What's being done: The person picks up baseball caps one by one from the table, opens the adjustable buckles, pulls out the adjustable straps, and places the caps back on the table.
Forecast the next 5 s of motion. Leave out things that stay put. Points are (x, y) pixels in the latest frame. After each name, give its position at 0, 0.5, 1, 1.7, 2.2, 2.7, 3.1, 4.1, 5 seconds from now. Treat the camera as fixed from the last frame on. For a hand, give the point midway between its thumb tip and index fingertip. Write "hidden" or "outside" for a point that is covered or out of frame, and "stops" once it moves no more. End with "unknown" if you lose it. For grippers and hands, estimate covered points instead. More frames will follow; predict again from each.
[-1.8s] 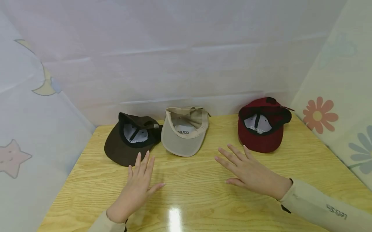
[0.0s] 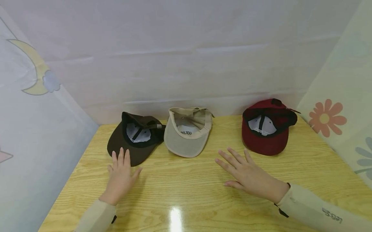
left hand: (137, 160) (131, 155) (126, 152) (119, 149) (114, 147) (114, 148) (118, 148) (109, 152) (113, 153)
right hand: (223, 172) (223, 172) (222, 172) (222, 172) (222, 171) (221, 172) (221, 173) (218, 167) (215, 164)

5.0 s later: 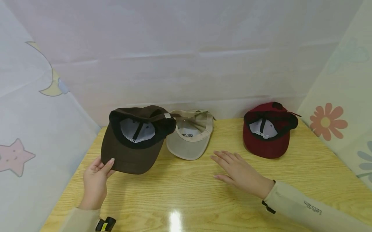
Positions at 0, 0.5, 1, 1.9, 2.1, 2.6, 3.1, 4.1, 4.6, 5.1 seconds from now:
dark brown baseball cap: (135, 138) (142, 140) (146, 142) (159, 143) (162, 144) (169, 147) (177, 150) (185, 157) (189, 159) (193, 160)
left hand: (116, 155) (122, 157) (125, 160) (136, 160) (140, 161) (146, 164) (154, 170) (165, 178) (165, 176) (160, 169)
right hand: (217, 167) (212, 164) (208, 162) (207, 158) (206, 157) (204, 155) (202, 154) (217, 164) (221, 163) (225, 162)

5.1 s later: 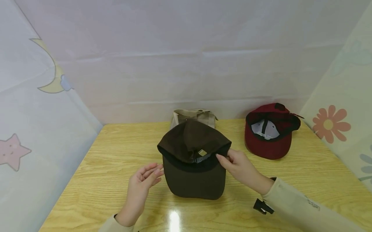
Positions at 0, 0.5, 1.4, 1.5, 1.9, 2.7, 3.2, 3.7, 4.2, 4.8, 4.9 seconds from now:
dark brown baseball cap: (194, 159) (196, 159) (195, 160) (195, 160) (194, 161) (193, 162) (195, 162) (198, 163) (200, 169) (206, 171) (209, 170)
left hand: (162, 168) (163, 166) (188, 168) (190, 167) (196, 166) (192, 161) (185, 162) (184, 161) (185, 164) (192, 168) (195, 168)
right hand: (226, 162) (228, 162) (227, 166) (226, 166) (222, 167) (221, 166) (224, 165) (220, 159) (220, 148) (216, 148) (217, 147)

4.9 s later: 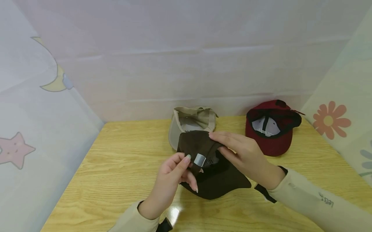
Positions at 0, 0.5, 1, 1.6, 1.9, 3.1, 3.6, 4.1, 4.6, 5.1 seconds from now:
dark brown baseball cap: (209, 166) (215, 172) (216, 171) (216, 171) (216, 174) (217, 177) (212, 176) (214, 175) (216, 176) (213, 173)
left hand: (196, 164) (195, 163) (209, 161) (209, 162) (211, 162) (209, 155) (208, 155) (208, 156) (211, 158) (205, 158)
right hand: (218, 143) (221, 140) (218, 142) (217, 143) (217, 143) (213, 140) (208, 136) (205, 140) (207, 144) (213, 137)

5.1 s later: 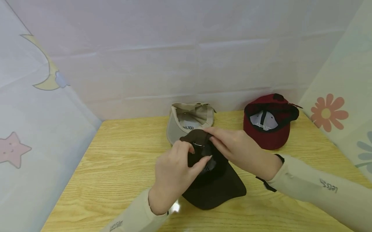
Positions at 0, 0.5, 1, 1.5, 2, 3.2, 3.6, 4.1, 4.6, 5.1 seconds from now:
dark brown baseball cap: (210, 170) (208, 170) (207, 168) (205, 173) (205, 175) (207, 184) (207, 183) (209, 176) (207, 169) (206, 168)
left hand: (202, 156) (197, 146) (199, 145) (201, 146) (202, 148) (204, 150) (204, 152) (205, 141) (204, 134) (205, 130)
right hand: (210, 135) (218, 134) (210, 139) (215, 146) (217, 149) (219, 153) (221, 150) (222, 147) (221, 138) (219, 137)

